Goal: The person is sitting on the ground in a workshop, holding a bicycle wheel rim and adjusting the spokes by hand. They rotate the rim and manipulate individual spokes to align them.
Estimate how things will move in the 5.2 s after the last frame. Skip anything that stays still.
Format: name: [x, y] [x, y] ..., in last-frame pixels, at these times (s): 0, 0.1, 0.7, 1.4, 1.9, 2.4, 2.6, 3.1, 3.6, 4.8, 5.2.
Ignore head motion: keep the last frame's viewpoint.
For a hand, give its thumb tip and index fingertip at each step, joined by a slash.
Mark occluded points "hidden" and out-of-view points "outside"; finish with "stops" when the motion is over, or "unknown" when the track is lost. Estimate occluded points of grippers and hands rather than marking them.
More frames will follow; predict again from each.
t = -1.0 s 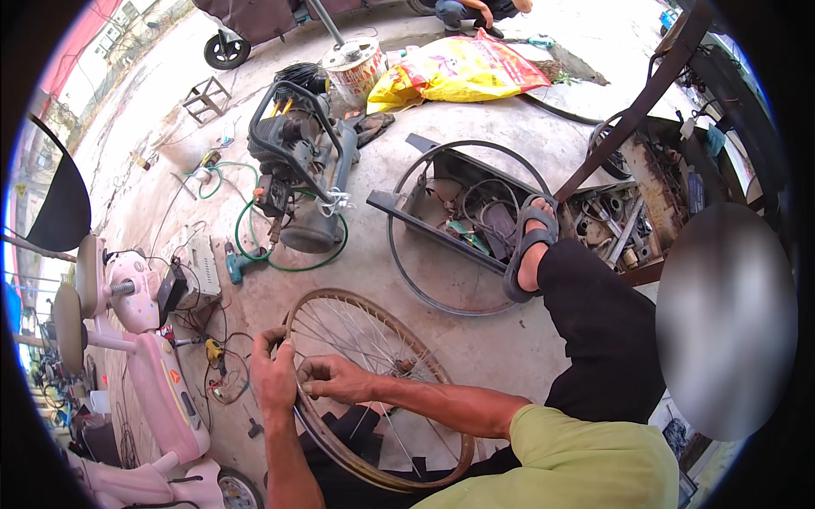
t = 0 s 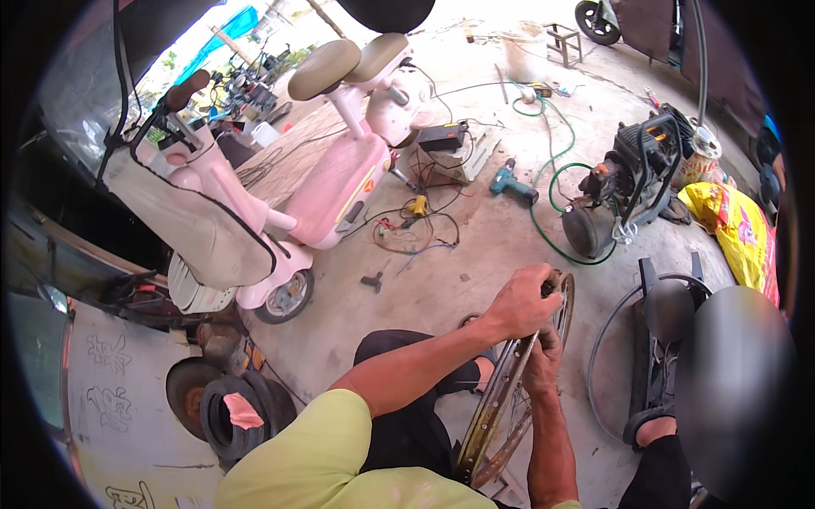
rusty spoked bicycle wheel rim: [512, 382] [510, 383] [508, 384] [528, 390] [537, 416] [540, 420] [538, 420] [541, 419] [528, 411] stops
left hand: [556, 295]/[548, 286] [554, 295]/[547, 286] [554, 293]/[546, 284] [564, 295]/[563, 297] [550, 390]/[562, 371] [574, 338]/[578, 324] [592, 335]/[595, 327] [587, 339]/[585, 331] [585, 336]/[580, 326] [587, 348]/[584, 334] [587, 350]/[585, 336]
right hand: [528, 334]/[524, 332] [527, 335]/[521, 333] [533, 332]/[524, 328] [554, 337]/[538, 345] [578, 369]/[554, 369] [597, 375]/[565, 376] [585, 368]/[576, 365] [572, 350]/[575, 346] [559, 342]/[558, 336] [559, 346]/[558, 334] [557, 350]/[555, 338]

